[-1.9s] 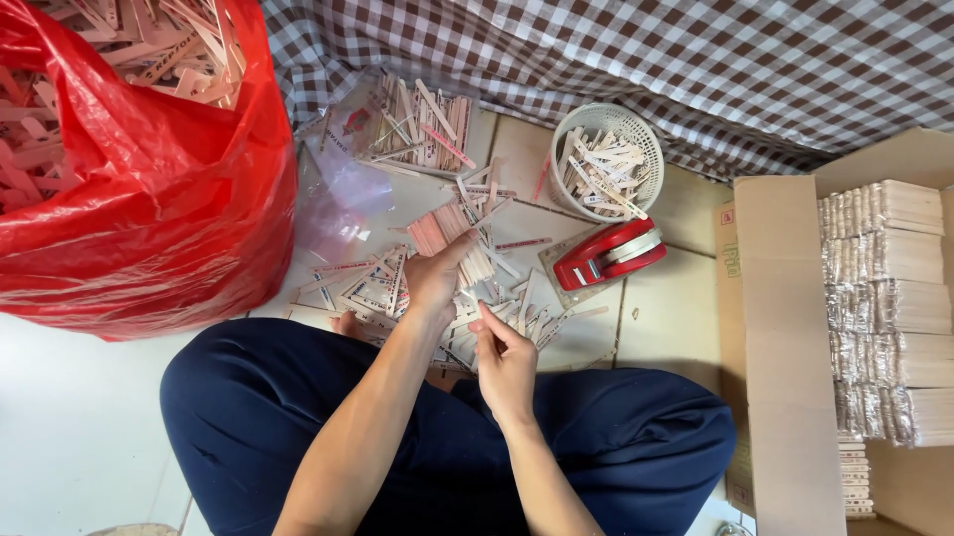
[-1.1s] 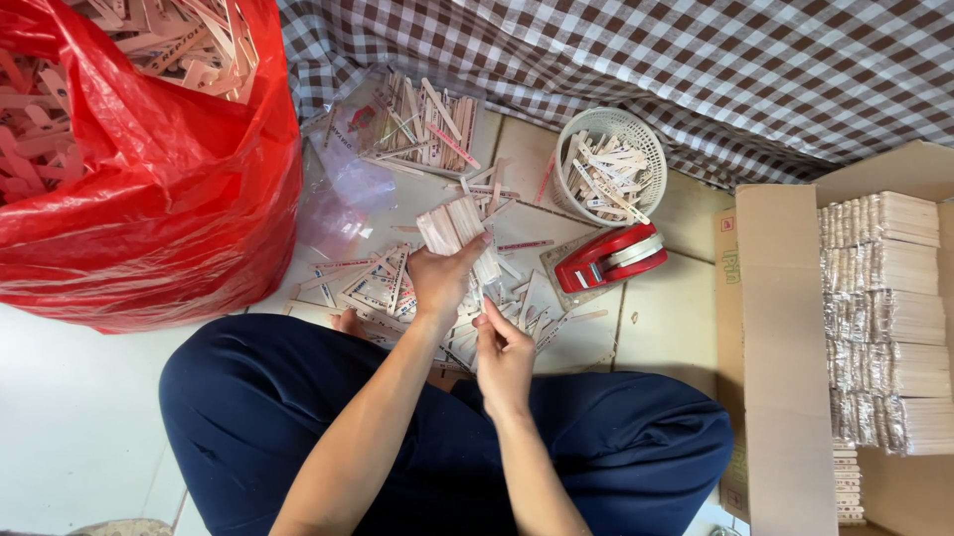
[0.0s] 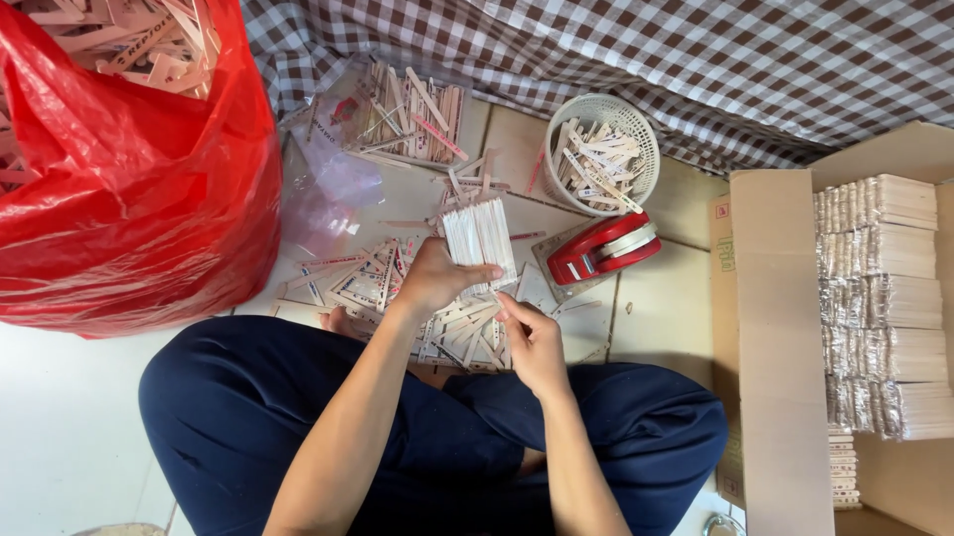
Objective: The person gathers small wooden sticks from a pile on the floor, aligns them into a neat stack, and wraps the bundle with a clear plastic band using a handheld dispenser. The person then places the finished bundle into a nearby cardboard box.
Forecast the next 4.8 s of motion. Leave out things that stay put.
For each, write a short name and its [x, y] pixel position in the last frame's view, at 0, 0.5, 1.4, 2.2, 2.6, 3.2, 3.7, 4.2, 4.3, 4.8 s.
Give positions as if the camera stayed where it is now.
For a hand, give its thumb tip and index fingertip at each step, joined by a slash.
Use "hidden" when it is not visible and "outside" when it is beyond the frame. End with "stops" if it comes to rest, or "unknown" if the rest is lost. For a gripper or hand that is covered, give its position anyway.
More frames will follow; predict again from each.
bundle of wooden sticks in clear plastic: [480, 247] [477, 241] [479, 251] [485, 251] [480, 247] [486, 249] [479, 254] [481, 256] [479, 257] [497, 262]
single wooden stick: [495, 293] [490, 288] [492, 295] [501, 294] [502, 290] [506, 292] [501, 296] [502, 293] [499, 295] [516, 338]
left hand: [509, 272]/[491, 253] [500, 269]/[486, 254] [502, 273]/[493, 257] [516, 278]/[500, 267] [508, 275]/[493, 283] [507, 277]/[495, 284] [505, 278]/[492, 286] [508, 278]/[495, 289] [505, 281]/[492, 293] [524, 282]/[511, 289]

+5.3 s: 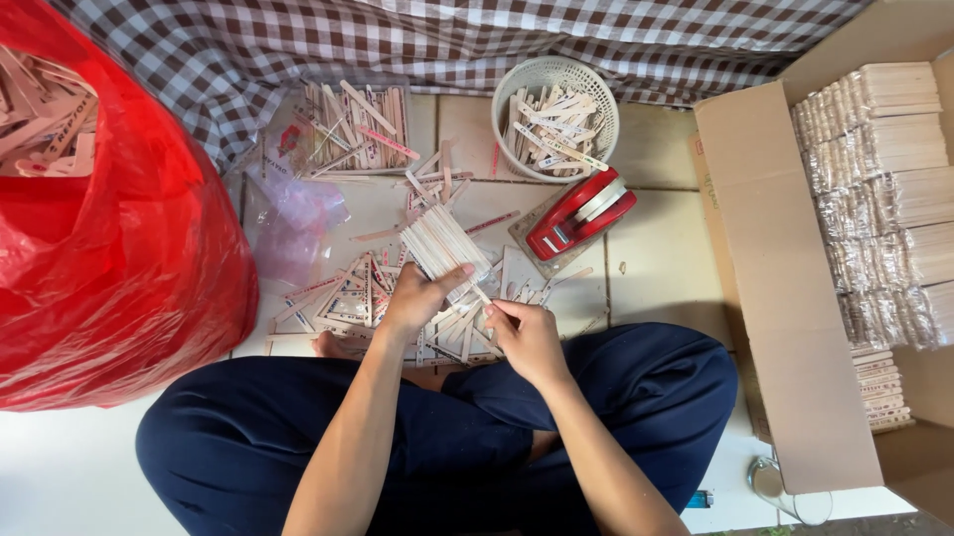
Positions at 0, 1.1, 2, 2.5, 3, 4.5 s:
bundle of wooden sticks in clear plastic: [446, 253] [437, 253] [462, 273] [440, 256] [457, 259] [407, 248]
single wooden stick: hidden hidden hidden [510, 310] [505, 276] [445, 296]
left hand: [476, 263]/[461, 280] [450, 243]/[433, 234] [483, 283]/[471, 262] [459, 262]/[439, 243] [475, 251]/[464, 259] [434, 231]/[422, 237]
right hand: [485, 311]/[485, 304] [496, 315]/[489, 304] [488, 308]/[496, 313] [523, 324]/[522, 317] [459, 286]/[474, 295] [451, 317]/[451, 296]

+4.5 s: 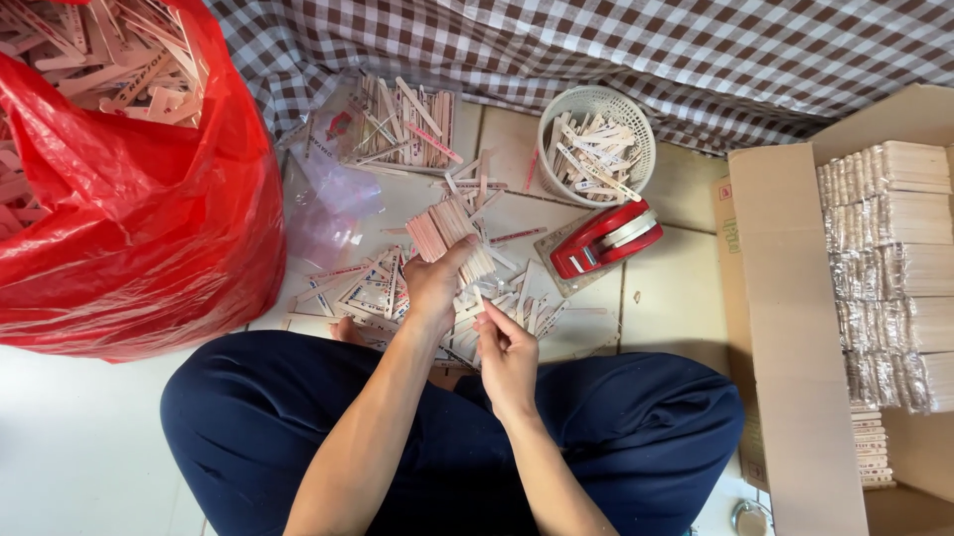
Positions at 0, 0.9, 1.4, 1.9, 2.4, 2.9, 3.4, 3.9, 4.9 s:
bundle of wooden sticks in clear plastic: [452, 247] [453, 247] [475, 245] [482, 255] [488, 264] [485, 268] [488, 267] [494, 272] [478, 265]
single wooden stick: [479, 299] [473, 290] [489, 290] [501, 302] [512, 307] [511, 310] hidden hidden hidden
left hand: [483, 235]/[466, 239] [484, 234]/[469, 240] [486, 239]/[478, 246] [499, 250]/[489, 240] [507, 259]/[497, 249] [498, 258]/[489, 249] [501, 257]/[495, 253] [505, 266]/[496, 260] [499, 251]/[484, 248]
right hand: [482, 321]/[483, 301] [477, 319]/[482, 300] [495, 317]/[499, 297] [501, 316]/[505, 304] [518, 318]/[516, 308] [518, 322]/[513, 317] [506, 311]/[511, 305] [501, 315]/[507, 314] [536, 281]/[537, 273]

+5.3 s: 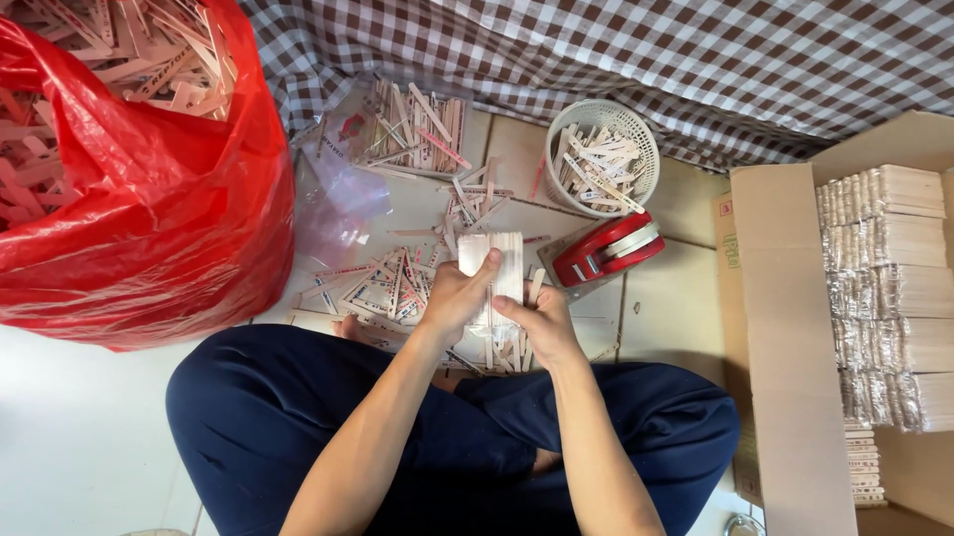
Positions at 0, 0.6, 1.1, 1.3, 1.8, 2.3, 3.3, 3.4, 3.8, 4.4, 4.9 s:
bundle of wooden sticks in clear plastic: [490, 277] [492, 273] [486, 279] [451, 256] [444, 253] [443, 251] [446, 255] [448, 257] [446, 258] [449, 257] [469, 249]
single wooden stick: [535, 289] [536, 291] [525, 291] [509, 308] [461, 290] [459, 287] [465, 291] [465, 293] [465, 295] [469, 293] [501, 292]
left hand: [497, 258]/[494, 280] [518, 255]/[497, 265] [522, 273]/[488, 274] [487, 235]/[461, 251] [468, 239]/[452, 245] [467, 239]/[450, 243] [467, 253]/[450, 255] [471, 254]/[453, 257] [468, 256]/[448, 257] [471, 256]/[453, 258] [480, 264]/[473, 256]
right hand: [482, 295]/[493, 295] [484, 287]/[495, 296] [493, 298]/[498, 305] [509, 320]/[502, 305] [473, 324]/[474, 304] [469, 318]/[471, 300] [474, 318]/[472, 299] [477, 322]/[478, 304] [476, 322]/[478, 306] [484, 318]/[476, 300] [508, 308]/[502, 291]

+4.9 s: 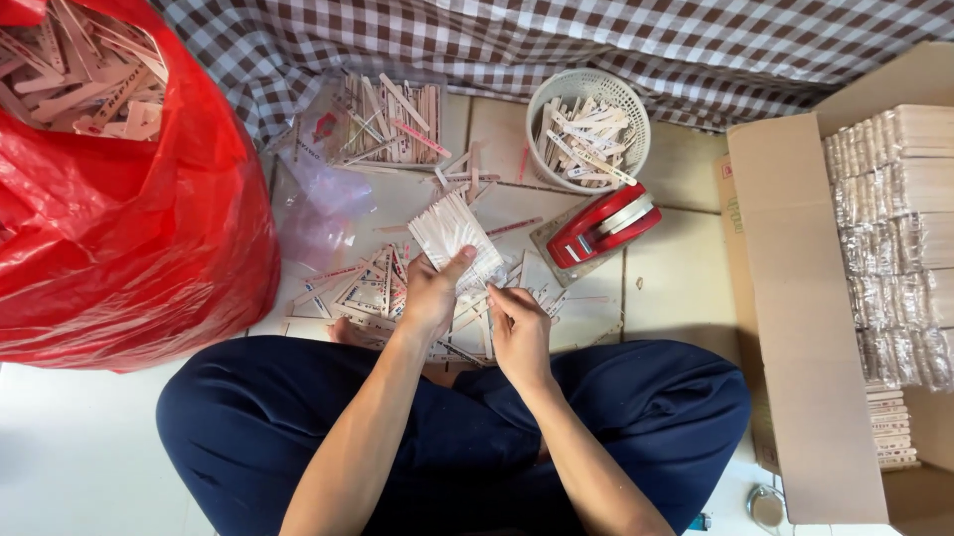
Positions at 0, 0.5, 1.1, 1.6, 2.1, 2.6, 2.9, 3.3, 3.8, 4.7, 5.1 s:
bundle of wooden sticks in clear plastic: [455, 241] [459, 243] [466, 262] [467, 263] [476, 268] [475, 273] [474, 271] [481, 264] [495, 293] [492, 310] [491, 308]
single wooden stick: [486, 284] [483, 279] [506, 288] [503, 290] [511, 293] [514, 301] [509, 301] [525, 294] [542, 305] [532, 323] [530, 322]
left hand: [467, 256]/[459, 248] [475, 241]/[465, 232] [507, 282]/[473, 264] [516, 278]/[471, 251] [494, 266]/[467, 243] [498, 277]/[478, 257] [494, 278]/[475, 253] [487, 285]/[477, 244] [460, 277]/[462, 268] [509, 325]/[502, 292] [508, 322]/[498, 291]
right hand: [495, 300]/[487, 282] [496, 297]/[486, 281] [516, 297]/[512, 291] [513, 301]/[508, 295] [519, 303]/[517, 294] [518, 310]/[513, 304] [515, 310]/[514, 304] [538, 304]/[532, 300] [558, 308]/[551, 303] [541, 319]/[545, 325] [551, 328]/[546, 321]

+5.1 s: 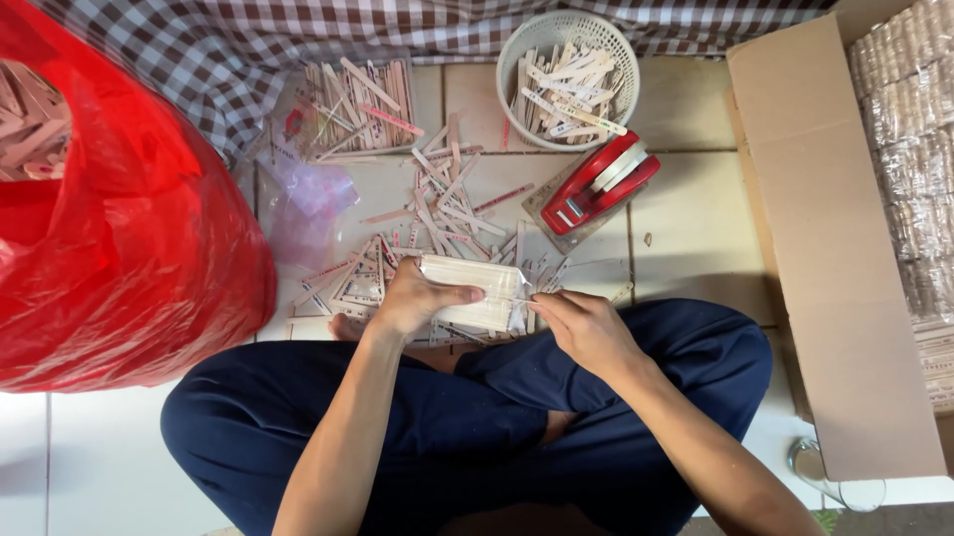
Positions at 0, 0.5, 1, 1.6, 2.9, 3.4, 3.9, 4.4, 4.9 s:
bundle of wooden sticks in clear plastic: [473, 292] [475, 300] [473, 300] [477, 300] [482, 316] [505, 336] [510, 329] stops
left hand: [490, 305]/[479, 272] [494, 312]/[486, 276] [489, 310]/[481, 275] [491, 312]/[483, 273] [500, 328]/[492, 288] [508, 300]/[509, 317] [504, 309]/[508, 291] [493, 277]/[499, 281] [490, 292]/[515, 280]
right hand: [537, 305]/[531, 298] [533, 312]/[514, 305] [539, 319]/[530, 309] [534, 317]/[538, 320] [527, 333]/[517, 317] [491, 350]/[499, 326] [499, 316]/[501, 316] [487, 307]/[492, 300] [485, 312]/[486, 299]

